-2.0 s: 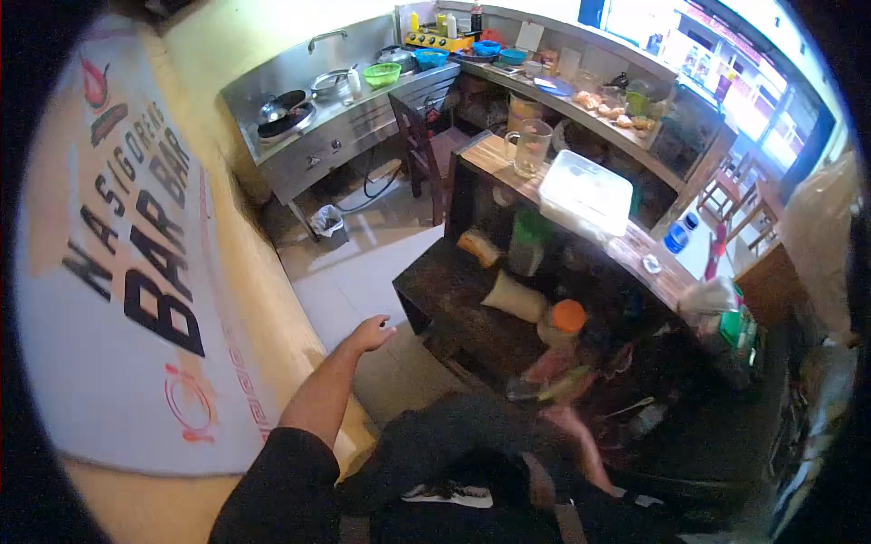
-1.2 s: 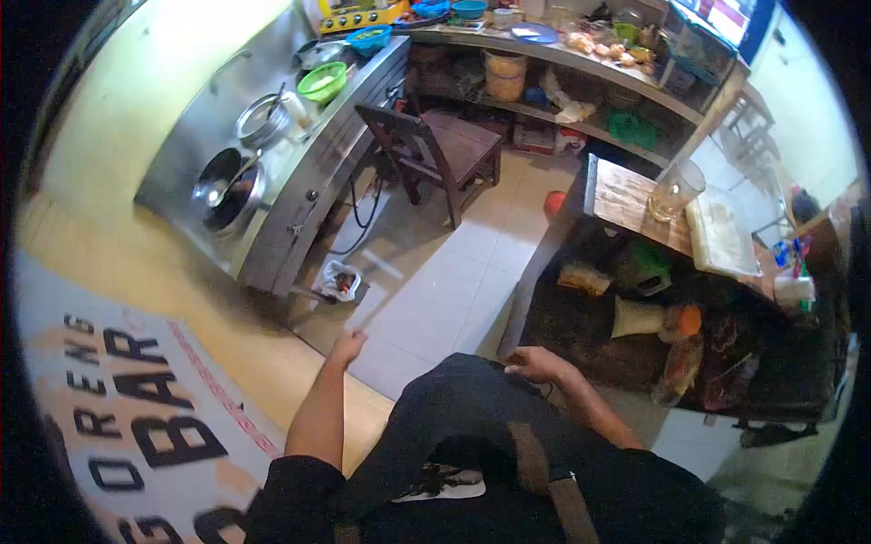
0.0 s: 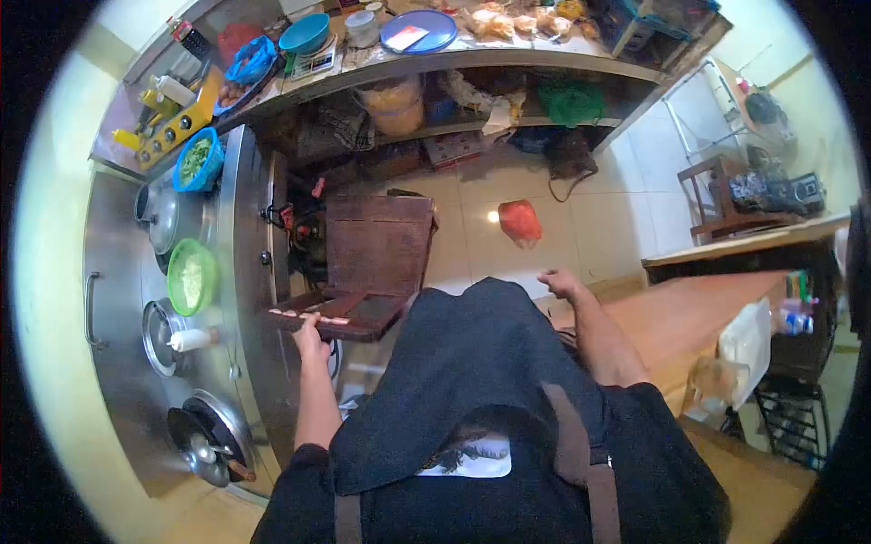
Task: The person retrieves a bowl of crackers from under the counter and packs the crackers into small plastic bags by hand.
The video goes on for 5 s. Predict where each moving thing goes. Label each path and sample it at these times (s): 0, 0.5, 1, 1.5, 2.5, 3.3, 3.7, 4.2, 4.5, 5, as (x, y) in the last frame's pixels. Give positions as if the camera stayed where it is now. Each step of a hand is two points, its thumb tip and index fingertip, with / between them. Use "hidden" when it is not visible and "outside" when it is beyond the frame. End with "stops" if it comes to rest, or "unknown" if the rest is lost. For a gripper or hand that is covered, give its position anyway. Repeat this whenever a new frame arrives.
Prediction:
dark wooden chair: (367, 269) (372, 249) (372, 241) hidden hidden hidden hidden hidden hidden hidden
white bucket of crackers: (393, 106) (393, 106) (393, 106) (393, 106) (388, 113) (390, 141) stops
small clear plastic bag: hidden hidden hidden hidden hidden hidden (386, 159) (371, 180) (363, 175) (359, 181)
left hand: (319, 315)/(302, 307) (334, 309)/(323, 303) (324, 282)/(314, 287) (318, 211)/(321, 216) (364, 142)/(363, 124) (367, 174)/(367, 164) (375, 173)/(372, 151) (355, 188)/(357, 177) (345, 190)/(345, 180) (339, 192)/(343, 190)
right hand: (536, 278)/(540, 281) (574, 168)/(577, 171) (534, 122)/(534, 123) (417, 97)/(418, 83) (393, 142)/(404, 132) (414, 140)/(417, 122) (388, 165)/(386, 149) (396, 178)/(386, 165) (399, 156)/(394, 148) (377, 136)/(379, 135)

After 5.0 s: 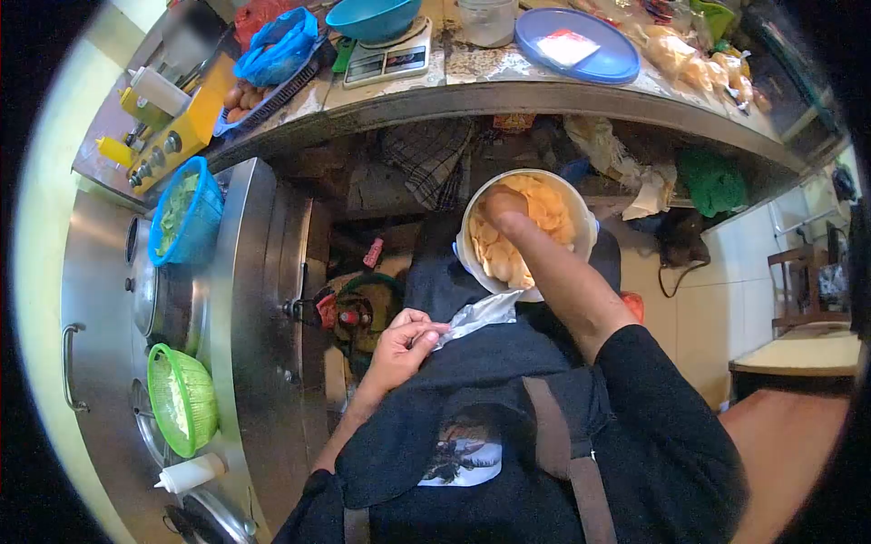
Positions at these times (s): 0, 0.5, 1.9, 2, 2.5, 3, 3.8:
small clear plastic bag: (476, 317) (482, 319) (513, 282) (513, 281) (512, 305) (516, 303) (519, 255)
left hand: (435, 336)/(443, 329) (452, 329)/(454, 329) (505, 293)/(497, 262) (511, 302)/(504, 274) (506, 310)/(503, 307) (489, 294)/(510, 292) (505, 251)/(506, 248)
right hand: (488, 207)/(490, 205) (618, 414)/(630, 394) (511, 313)/(528, 268) (508, 320)/(518, 277) (509, 326)/(510, 284) (544, 296)/(546, 258) (536, 268)/(539, 255)

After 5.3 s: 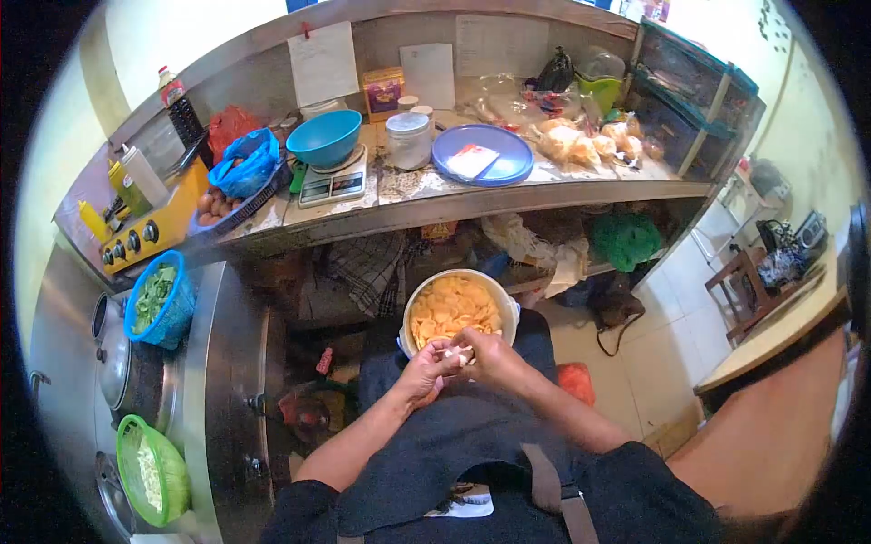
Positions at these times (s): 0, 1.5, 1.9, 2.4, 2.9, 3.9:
small clear plastic bag: (455, 356) (447, 357) (442, 325) (450, 339) (448, 336) (441, 351)
small handful of crackers: hidden (472, 321) (473, 302) (459, 327) hidden hidden
left hand: (457, 357)/(454, 344) (436, 347)/(433, 342) (424, 315)/(428, 314) (446, 330)/(450, 326) (443, 332)/(438, 328) (437, 330)/(425, 324)
right hand: (455, 367)/(462, 348) (475, 324)/(476, 314) (480, 308)/(475, 300) (466, 346)/(463, 337) (459, 334)/(463, 318) (462, 362)/(462, 351)

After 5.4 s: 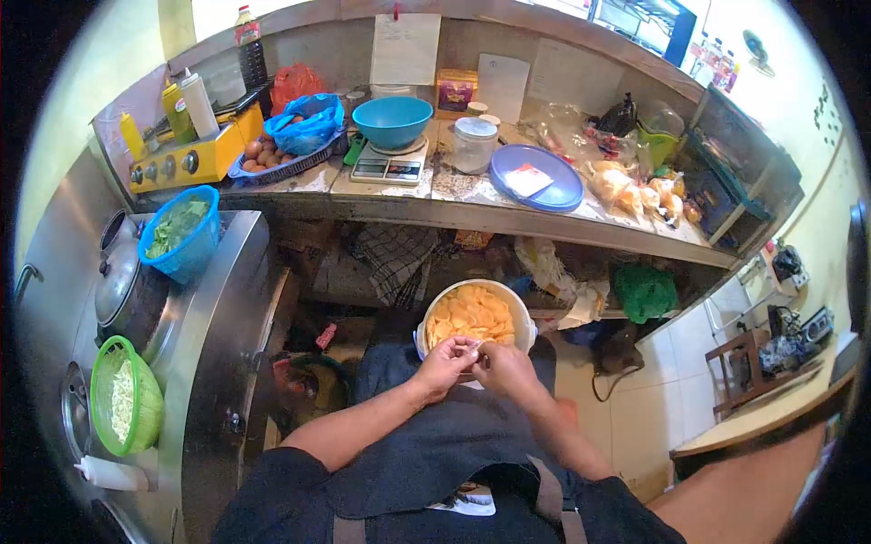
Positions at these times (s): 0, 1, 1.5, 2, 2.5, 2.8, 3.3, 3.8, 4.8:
small clear plastic bag: (472, 359) (454, 352) (460, 349) (467, 346) (467, 359) (470, 353) (467, 344) (469, 347) (439, 349)
small handful of crackers: hidden hidden hidden (499, 332) (484, 335) (483, 332) (491, 336) (480, 344) hidden
left hand: (475, 352)/(476, 346) (454, 336)/(447, 330) (455, 334)/(452, 329) (460, 336)/(460, 331) (465, 340)/(470, 341) (470, 346)/(472, 341) (461, 339)/(462, 335) (460, 337)/(461, 336) (429, 332)/(425, 334)
right hand: (476, 366)/(483, 356) (476, 371)/(477, 359) (477, 365)/(482, 358) (497, 336)/(498, 327) (481, 339)/(485, 327) (481, 335)/(486, 324) (490, 340)/(493, 328) (479, 351)/(483, 339) (482, 342)/(478, 319)

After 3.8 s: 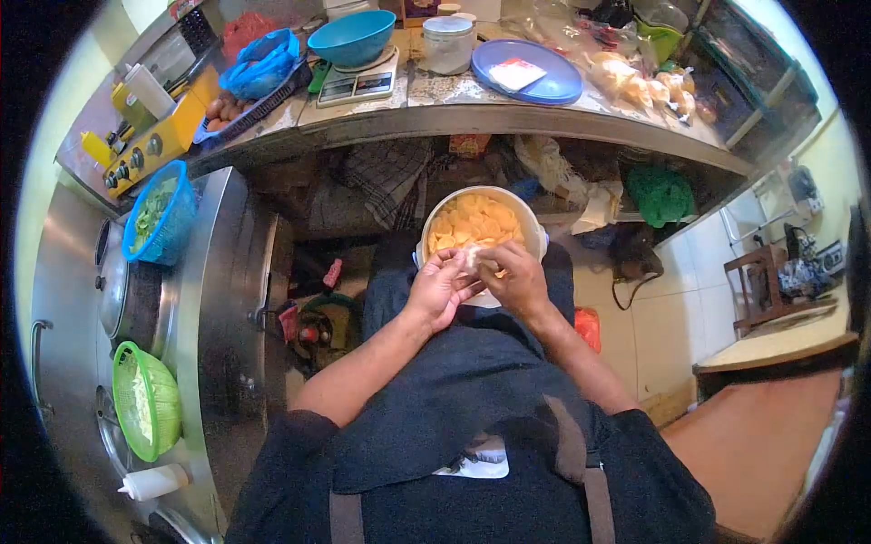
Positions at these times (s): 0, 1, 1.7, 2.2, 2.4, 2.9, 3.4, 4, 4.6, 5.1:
small clear plastic bag: (471, 264) (440, 270) (448, 257) (430, 256) (425, 256) (429, 256) (442, 265) (460, 275) (457, 278) (437, 275)
left hand: (460, 254)/(461, 252) (426, 252)/(422, 255) (433, 250)/(436, 246) (422, 251)/(415, 251) (413, 248)/(409, 250) (415, 248)/(414, 247) (428, 251)/(426, 248) (448, 265)/(450, 263) (466, 286)/(459, 267) (432, 269)/(426, 260)
right hand: (483, 268)/(485, 253) (490, 255)/(482, 231) (495, 244)/(499, 242) (492, 271)/(488, 269) (492, 270)/(493, 269) (616, 438)/(602, 431) (493, 258)/(488, 226) (499, 257)/(503, 245) (465, 299)/(457, 268) (491, 230)/(487, 219)

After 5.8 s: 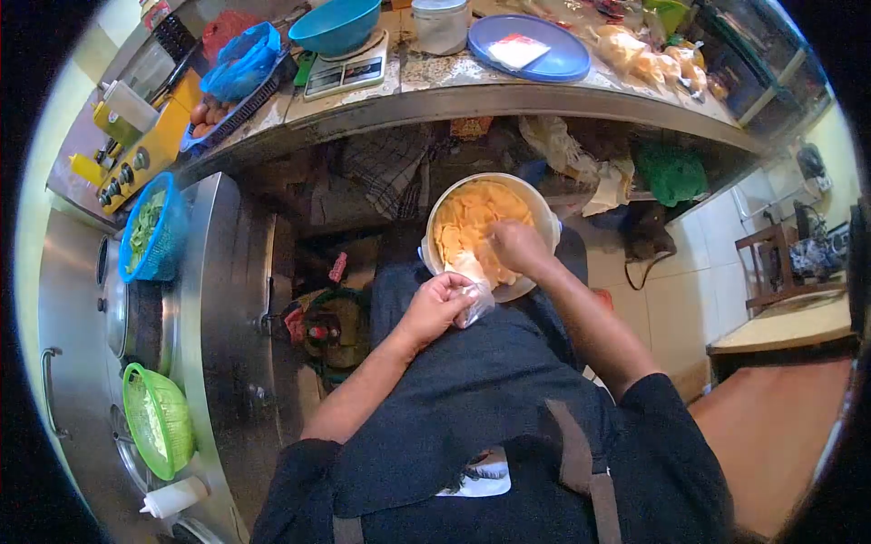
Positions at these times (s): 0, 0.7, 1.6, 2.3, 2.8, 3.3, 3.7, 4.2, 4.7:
small clear plastic bag: (472, 302) (474, 300) (448, 275) (458, 269) (485, 245) (469, 267) (471, 268) (469, 275) (474, 275)
small handful of crackers: hidden hidden hidden hidden (511, 239) (471, 255) (469, 257) (474, 261) hidden
left hand: (474, 294)/(472, 288) (472, 295)/(470, 290) (437, 260)/(439, 258) (445, 264)/(444, 252) (469, 248)/(467, 226) (478, 268)/(468, 243) (472, 266)/(456, 243) (460, 263)/(453, 244) (457, 268)/(459, 262)
right hand: (493, 245)/(489, 236) (448, 239)/(449, 230) (642, 524)/(628, 529) (500, 276)/(496, 265) (502, 256)/(505, 221) (485, 270)/(481, 245) (476, 265)/(478, 251) (484, 265)/(482, 250) (497, 289)/(497, 263)

